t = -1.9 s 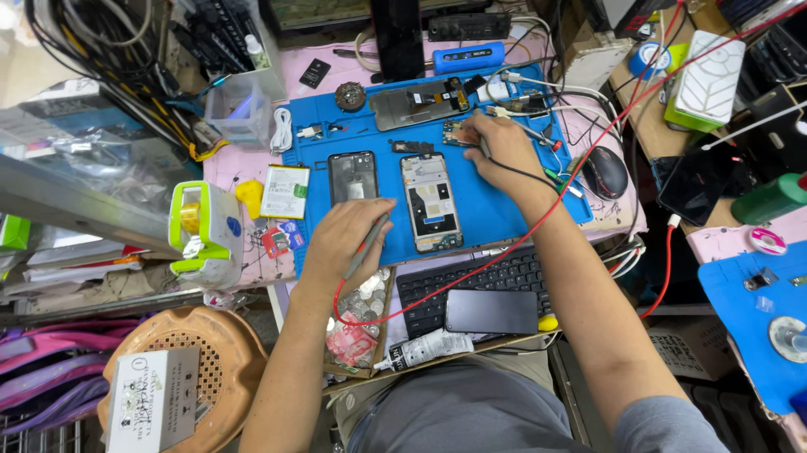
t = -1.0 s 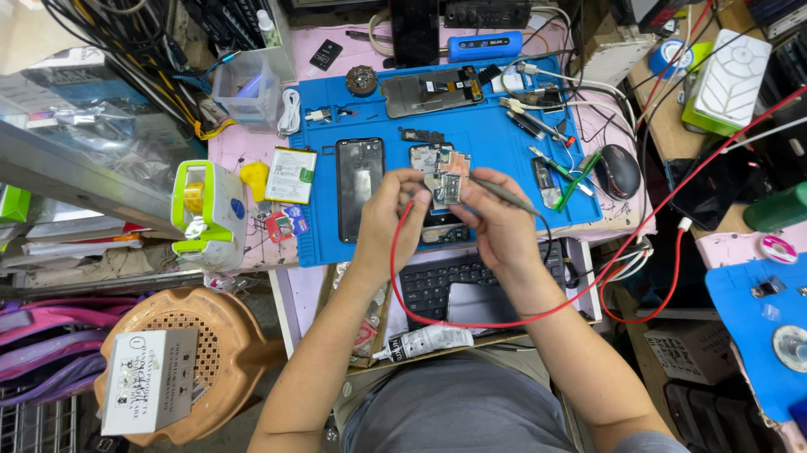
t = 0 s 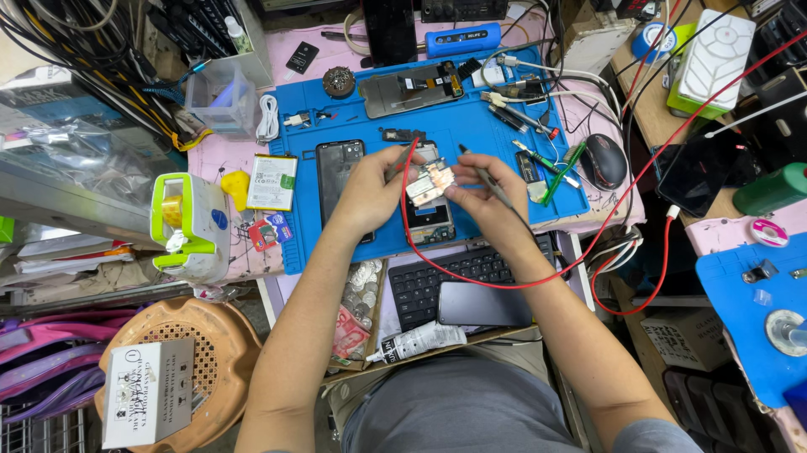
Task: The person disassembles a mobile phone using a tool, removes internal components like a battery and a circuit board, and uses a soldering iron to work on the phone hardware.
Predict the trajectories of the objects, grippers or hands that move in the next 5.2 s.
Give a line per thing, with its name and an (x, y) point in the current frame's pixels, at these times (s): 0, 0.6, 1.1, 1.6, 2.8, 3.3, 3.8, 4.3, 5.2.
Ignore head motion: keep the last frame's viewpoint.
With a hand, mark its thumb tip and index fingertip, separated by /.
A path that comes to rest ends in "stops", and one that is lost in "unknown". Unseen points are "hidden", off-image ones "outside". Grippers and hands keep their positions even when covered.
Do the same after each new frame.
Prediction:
small circuit board with copper shielding: (430, 184) (423, 197) stops
gray test probe with red lead: (400, 160) (417, 164) (401, 237) (377, 340) (370, 238) stops
gray test probe with black lead: (489, 181) (492, 188) (493, 186) (500, 193) (503, 202) stops
left hand: (414, 174)/(418, 163) (411, 190)/(411, 177) (401, 413)/(419, 411) (439, 302)/(437, 274) (397, 216)/(399, 204) stops
right hand: (449, 192)/(460, 162) (469, 184)/(462, 174) (470, 186)/(470, 174) (476, 195)/(477, 185) (472, 208)/(476, 202) stops

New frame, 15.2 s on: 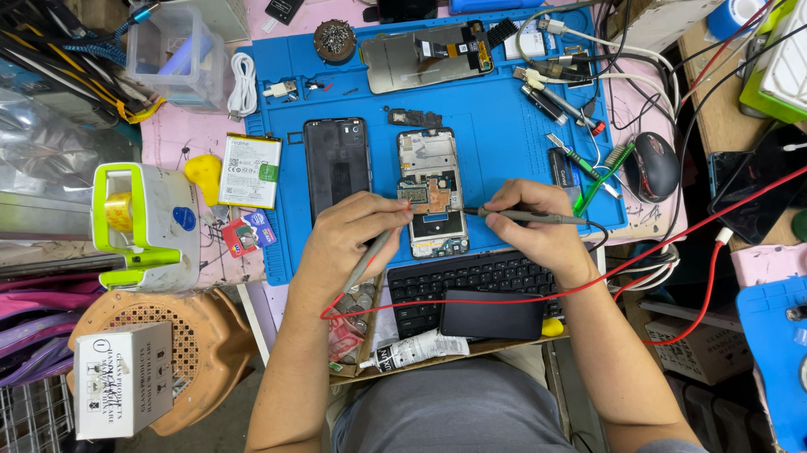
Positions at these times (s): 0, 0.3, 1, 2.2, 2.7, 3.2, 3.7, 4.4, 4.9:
gray test probe with red lead: (368, 257) (368, 257) (369, 257) (368, 257) (363, 254) (364, 249) (360, 344) (418, 309) (411, 313)
gray test probe with black lead: (525, 216) (524, 217) (525, 217) (535, 199) (542, 187) (537, 183) (531, 301) (467, 290) (465, 297)
left hand: (400, 223)/(408, 217) (399, 223)/(407, 217) (400, 222)/(406, 218) (399, 224)/(407, 218) (398, 223)/(406, 218) (400, 222)/(404, 216) (382, 330)/(387, 312) (417, 346)/(418, 320) (411, 219)/(413, 170)
right hand: (490, 220)/(493, 215) (490, 222)/(493, 217) (490, 221)/(494, 216) (504, 196)/(509, 188) (512, 178)/(517, 169) (506, 176)/(510, 158) (509, 313)/(504, 305) (468, 318)/(455, 321) (490, 177)/(485, 164)

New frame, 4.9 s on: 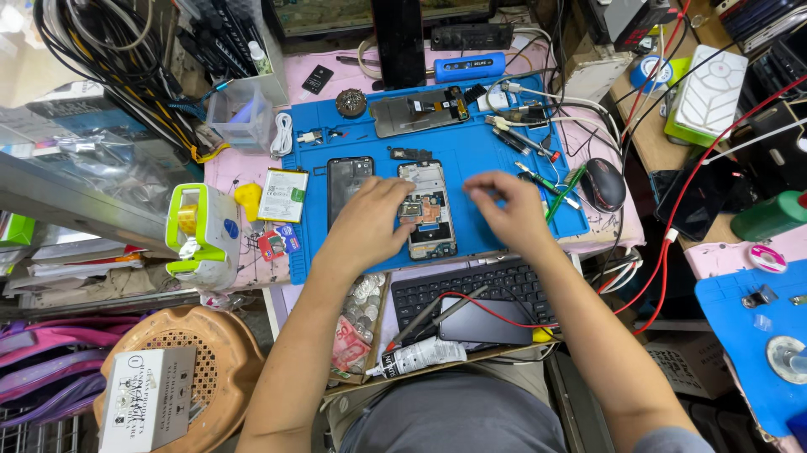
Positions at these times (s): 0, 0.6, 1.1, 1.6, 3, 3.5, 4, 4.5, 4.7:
small circuit board with copper shielding: (419, 209) (433, 176) (460, 168) (453, 155) (419, 161) (421, 162) (421, 165) stops
left hand: (410, 226)/(411, 186) (427, 195)/(412, 148) (453, 197)/(442, 173) (426, 165)/(425, 136) (396, 161)/(400, 145) (399, 165)/(405, 149) (401, 165)/(403, 152) stops
right hand: (474, 194)/(468, 184) (456, 187)/(451, 159) (463, 195)/(451, 160) (450, 179)/(456, 140) (456, 157)/(456, 156) (455, 157)/(455, 155) stops

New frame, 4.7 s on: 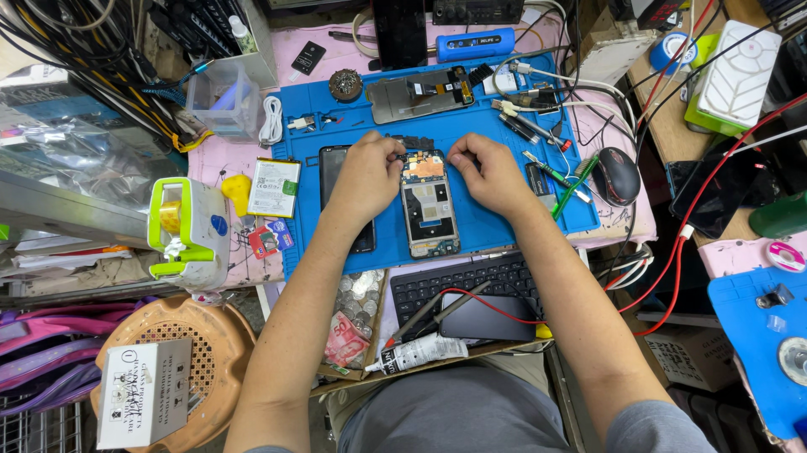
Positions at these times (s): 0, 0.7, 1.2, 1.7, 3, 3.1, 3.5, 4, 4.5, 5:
left hand: (398, 162)/(402, 152) (427, 194)/(395, 160) (428, 197)/(400, 162) (419, 192)/(408, 155) (425, 166)/(412, 147) (425, 165)/(418, 146) (422, 159)/(413, 141) (426, 162)/(415, 142) (428, 165)/(416, 146) (434, 171)/(422, 150)
right hand: (454, 158)/(452, 156) (461, 157)/(446, 146) (440, 189)/(443, 153) (439, 189)/(443, 153) (440, 187)/(445, 147) (440, 189)/(444, 147) (461, 166)/(446, 143) (461, 169)/(449, 159) (461, 173)/(451, 165) (466, 164)/(465, 172)

